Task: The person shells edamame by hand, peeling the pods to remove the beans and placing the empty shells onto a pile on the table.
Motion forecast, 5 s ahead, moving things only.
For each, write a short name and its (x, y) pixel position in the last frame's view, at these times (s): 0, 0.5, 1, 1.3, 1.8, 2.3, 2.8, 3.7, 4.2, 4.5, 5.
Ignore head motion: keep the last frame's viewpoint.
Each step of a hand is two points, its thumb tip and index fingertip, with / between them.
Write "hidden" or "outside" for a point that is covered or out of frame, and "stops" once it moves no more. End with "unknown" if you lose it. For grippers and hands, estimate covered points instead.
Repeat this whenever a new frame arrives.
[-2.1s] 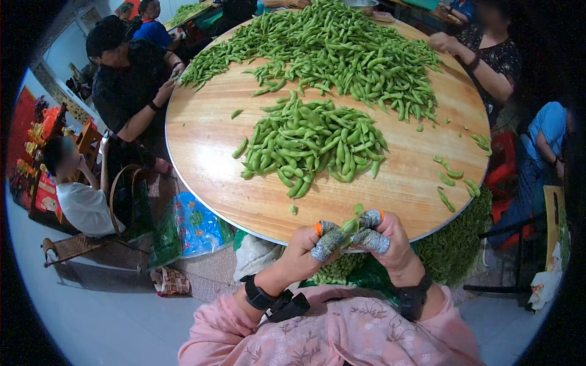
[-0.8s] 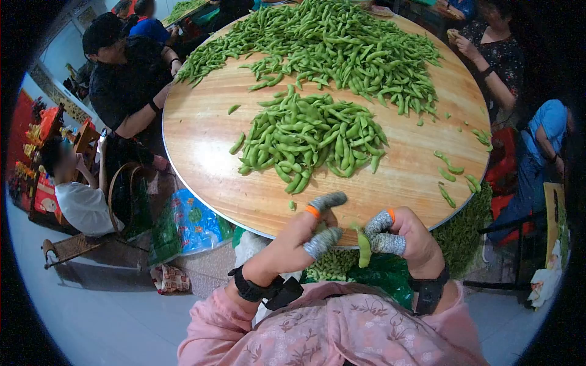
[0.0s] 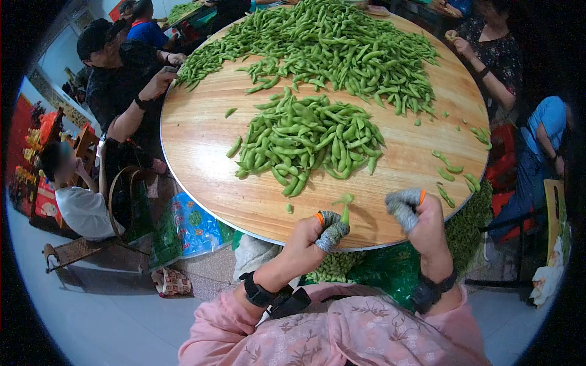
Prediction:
green edamame pod: (345, 216) (355, 231) (351, 235) (352, 236) (351, 227) hidden hidden hidden hidden hidden hidden
small bunch of edamame pods: (292, 180) (292, 180) (292, 180) (292, 180) (292, 180) (292, 180) (297, 183) (304, 198) (298, 201) stops
green edamame pod: hidden hidden hidden hidden hidden hidden hidden hidden (342, 209) (342, 217) (350, 224)
left hand: (345, 229)/(345, 231) (349, 244)/(350, 242) (340, 256)/(342, 239) (352, 251)/(353, 241) (321, 244)/(329, 232) (313, 246)/(328, 224) (288, 187)/(284, 179) (285, 198)/(289, 186) (324, 209)/(327, 200) (326, 233)/(323, 226) (334, 242)/(337, 233)
right hand: (389, 208)/(387, 202) (363, 239)/(357, 236) (358, 236)/(356, 236) (359, 240)/(357, 238) (359, 231)/(359, 226) (465, 185)/(467, 172) (411, 210)/(411, 197) (364, 229)/(361, 213) (355, 221)/(349, 209) (360, 217)/(361, 201) (366, 229)/(357, 226)

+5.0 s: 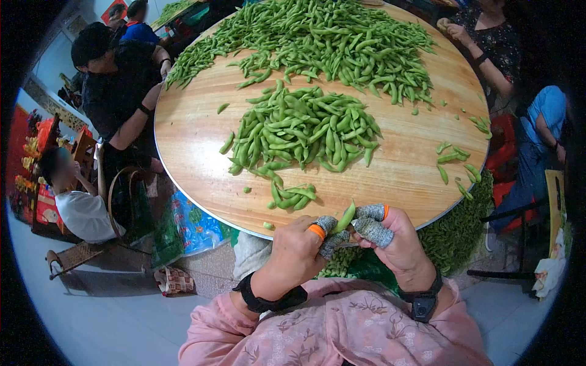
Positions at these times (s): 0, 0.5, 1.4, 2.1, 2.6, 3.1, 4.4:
green edamame pod: (345, 219) (346, 220) (345, 232) (342, 224) (344, 232) (432, 174) hidden
left hand: (330, 238)/(332, 228) (326, 243)/(331, 230) (340, 240)/(338, 241) (337, 226)/(334, 236) (335, 237)/(342, 234) (313, 211)/(311, 194) (333, 235)/(326, 212)
right hand: (361, 225)/(352, 221) (360, 226)/(352, 226) (354, 238)/(351, 234) (351, 234)/(346, 227) (354, 232)/(347, 227) (442, 177)/(444, 166) (370, 218)/(362, 218)

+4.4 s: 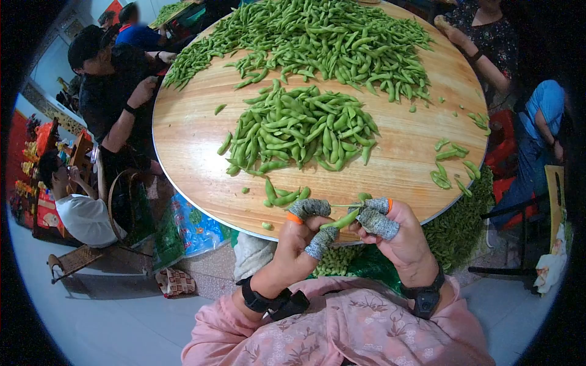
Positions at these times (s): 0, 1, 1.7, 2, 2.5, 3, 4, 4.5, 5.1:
green edamame pod: (342, 221) (347, 226) (339, 216) (343, 220) (342, 227) (363, 228) hidden hidden hidden
left hand: (330, 234)/(324, 211) (332, 236)/(333, 247) (317, 207)/(327, 228) (342, 226)/(334, 230) (331, 233)/(342, 215) (352, 229)/(358, 221) (323, 248)/(333, 230) (324, 253)/(331, 235) (328, 250)/(328, 243)
right hand: (367, 216)/(359, 217) (366, 220)/(359, 217) (348, 223)/(343, 217) (351, 228)/(343, 224) (357, 228)/(354, 222) (380, 217)/(372, 216) (368, 225)/(361, 228) (370, 224)/(360, 228) (363, 229)/(360, 225)

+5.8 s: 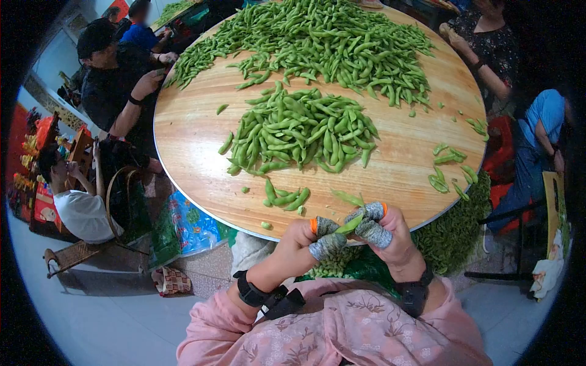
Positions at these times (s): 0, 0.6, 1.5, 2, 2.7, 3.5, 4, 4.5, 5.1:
green edamame pod: (350, 225) (345, 221) (340, 224) (334, 222) (466, 171) hidden hidden hidden hidden
left hand: (344, 242)/(344, 240) (346, 230)/(341, 230) (331, 237)/(334, 228) (329, 235)/(335, 227) (276, 233)/(276, 221) (297, 200)/(296, 196) (333, 224)/(334, 212) (334, 240)/(334, 231) (327, 249)/(333, 232)
right hand: (359, 227)/(349, 223) (354, 228)/(347, 226) (348, 225)/(345, 223) (351, 220)/(346, 218) (459, 172)/(460, 167) (335, 248)/(329, 242) (347, 225)/(340, 217) (362, 227)/(355, 225) (359, 224)/(353, 226)

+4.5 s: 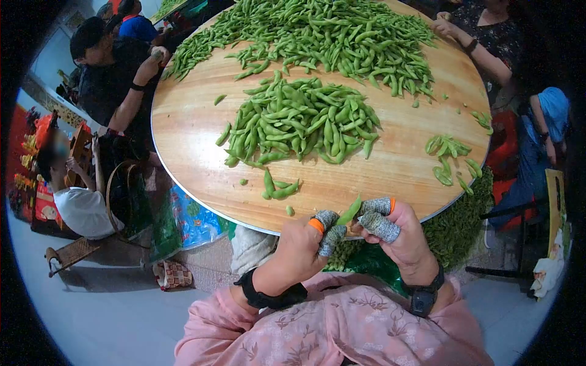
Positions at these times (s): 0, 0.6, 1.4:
left hand: (335, 234)/(334, 225) (327, 244)/(334, 226) (337, 238)/(340, 233)

